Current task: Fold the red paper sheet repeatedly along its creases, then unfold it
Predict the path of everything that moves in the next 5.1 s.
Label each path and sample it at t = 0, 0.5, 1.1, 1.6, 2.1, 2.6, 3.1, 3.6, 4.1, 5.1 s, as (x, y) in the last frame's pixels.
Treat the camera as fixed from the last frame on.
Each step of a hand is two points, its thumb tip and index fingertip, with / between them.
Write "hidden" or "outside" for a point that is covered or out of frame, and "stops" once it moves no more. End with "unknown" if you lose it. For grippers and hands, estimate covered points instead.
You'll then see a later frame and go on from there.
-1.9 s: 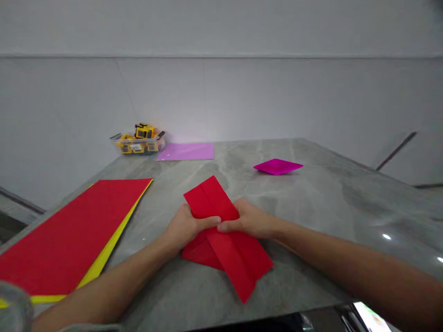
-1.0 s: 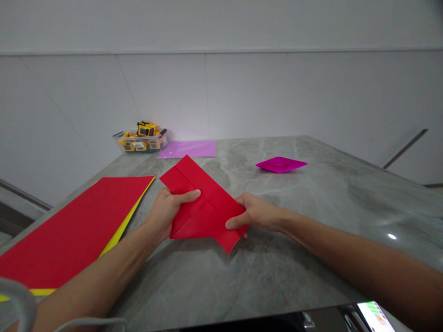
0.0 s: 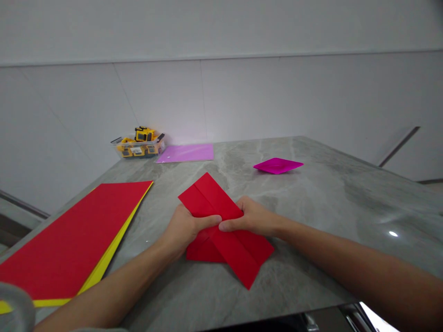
folded red paper sheet: (221, 229) (221, 234) (225, 245) (226, 254) (235, 263) (220, 233) (218, 222) (221, 223) (215, 231) (225, 213)
left hand: (224, 217)/(219, 204) (222, 210)/(219, 202) (159, 176)/(157, 180) (207, 218)/(207, 226) (220, 217)/(218, 235) (201, 199)/(203, 209) (194, 194)/(192, 200) (203, 239)/(210, 235) (222, 222)/(221, 224) (225, 238)/(224, 233)
right hand: (220, 231)/(222, 230) (219, 234)/(216, 228) (224, 243)/(230, 239) (228, 254)/(229, 249) (224, 257)/(224, 246) (232, 249)/(230, 241) (243, 238)/(240, 232) (239, 183)/(240, 184) (223, 211)/(218, 209) (229, 189)/(230, 189)

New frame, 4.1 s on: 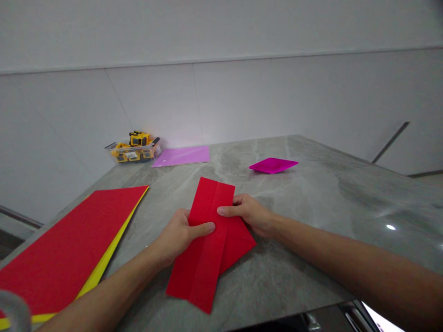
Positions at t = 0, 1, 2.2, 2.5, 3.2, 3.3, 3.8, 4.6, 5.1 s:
folded red paper sheet: (212, 235) (221, 216) (216, 234) (217, 243) (217, 242) (217, 243) (216, 248) (218, 255) (220, 224)
left hand: (219, 226)/(218, 227) (222, 242)/(221, 237) (217, 230)/(218, 234) (216, 241)/(220, 235) (214, 238)/(218, 235) (214, 237)/(219, 235) (214, 235)/(217, 233) (220, 237)/(219, 243) (220, 227)/(218, 231)
right hand: (219, 214)/(215, 212) (225, 192)/(226, 192) (219, 209)/(218, 209) (216, 218)/(215, 219) (217, 221)/(215, 220) (217, 220)/(216, 220) (213, 222)/(216, 228) (215, 234)/(212, 225) (221, 200)/(222, 198)

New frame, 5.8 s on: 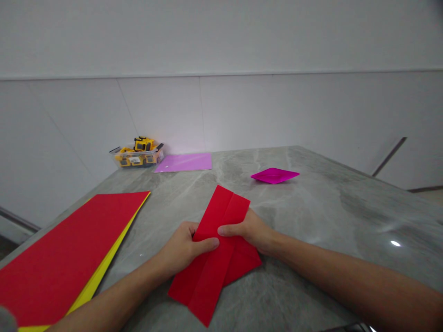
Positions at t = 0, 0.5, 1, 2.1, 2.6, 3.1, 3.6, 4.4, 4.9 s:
folded red paper sheet: (219, 244) (217, 250) (215, 254) (215, 253) (214, 254) (213, 255) (213, 255) (213, 255) (217, 248)
left hand: (224, 242)/(222, 247) (223, 244)/(223, 249) (223, 244)/(222, 249) (214, 235)/(218, 239) (210, 236)/(217, 243) (207, 234)/(212, 240) (210, 238)/(215, 240) (208, 236)/(211, 242) (220, 238)/(220, 247)
right hand: (220, 234)/(217, 215) (218, 240)/(215, 220) (215, 241)/(213, 222) (213, 235)/(208, 218) (211, 236)/(208, 221) (213, 237)/(211, 220) (212, 237)/(210, 223) (213, 238)/(210, 225) (219, 234)/(217, 216)

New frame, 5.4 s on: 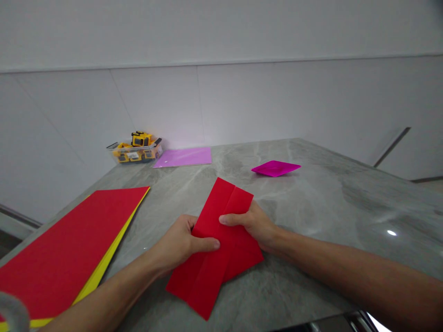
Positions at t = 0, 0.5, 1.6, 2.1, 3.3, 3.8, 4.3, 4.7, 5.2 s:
folded red paper sheet: (219, 240) (216, 204) (212, 209) (213, 208) (209, 190) (213, 222) (226, 254) (227, 253) (222, 252)
left hand: (225, 247)/(224, 242) (198, 206)/(193, 202) (197, 203)/(194, 197) (191, 197)/(193, 198) (178, 198)/(196, 203) (210, 224)/(212, 218) (223, 261)/(226, 250) (223, 256)/(227, 248) (223, 244)/(224, 243)
right hand: (221, 223)/(219, 207) (234, 191)/(233, 186) (232, 202)/(228, 198) (236, 197)/(232, 199) (236, 199)/(242, 211) (236, 213)/(234, 225) (229, 252)/(216, 231) (226, 243)/(216, 227) (221, 242)/(210, 228)

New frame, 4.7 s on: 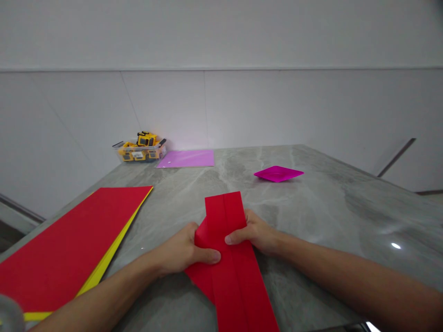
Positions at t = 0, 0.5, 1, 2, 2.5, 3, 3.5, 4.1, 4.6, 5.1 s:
folded red paper sheet: (228, 255) (223, 255) (225, 266) (224, 274) (226, 281) (224, 262) (226, 246) (220, 230) (206, 218) (204, 213)
left hand: (224, 258)/(228, 251) (224, 246)/(225, 246) (225, 254)/(227, 252) (229, 250)/(223, 259) (232, 259)/(220, 266) (224, 235)/(219, 251) (222, 236)/(216, 239) (214, 218)/(213, 219) (207, 210)/(203, 200) (194, 198)/(190, 192)
right hand: (228, 246)/(218, 229) (223, 244)/(212, 230) (225, 241)/(216, 229) (224, 238)/(217, 229) (224, 222)/(226, 225) (220, 231)/(217, 230) (224, 232)/(219, 230) (223, 234)/(220, 233) (224, 232)/(227, 235) (230, 233)/(232, 232)

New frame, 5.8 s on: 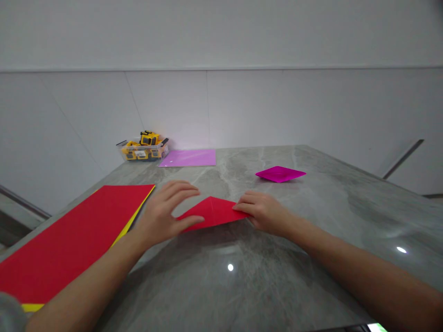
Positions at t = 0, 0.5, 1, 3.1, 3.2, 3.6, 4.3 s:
folded red paper sheet: (213, 213) (214, 221) (218, 219) (212, 217) (213, 218) (215, 227) (218, 233)
left hand: (199, 215)/(199, 194) (213, 243)/(220, 222) (206, 226)/(198, 237) unknown
right hand: (246, 212)/(233, 215) (229, 233)/(218, 231) (235, 226)/(237, 234) (232, 216)/(229, 215) (229, 220)/(227, 220) (227, 227)/(230, 232) (223, 224)/(231, 232)

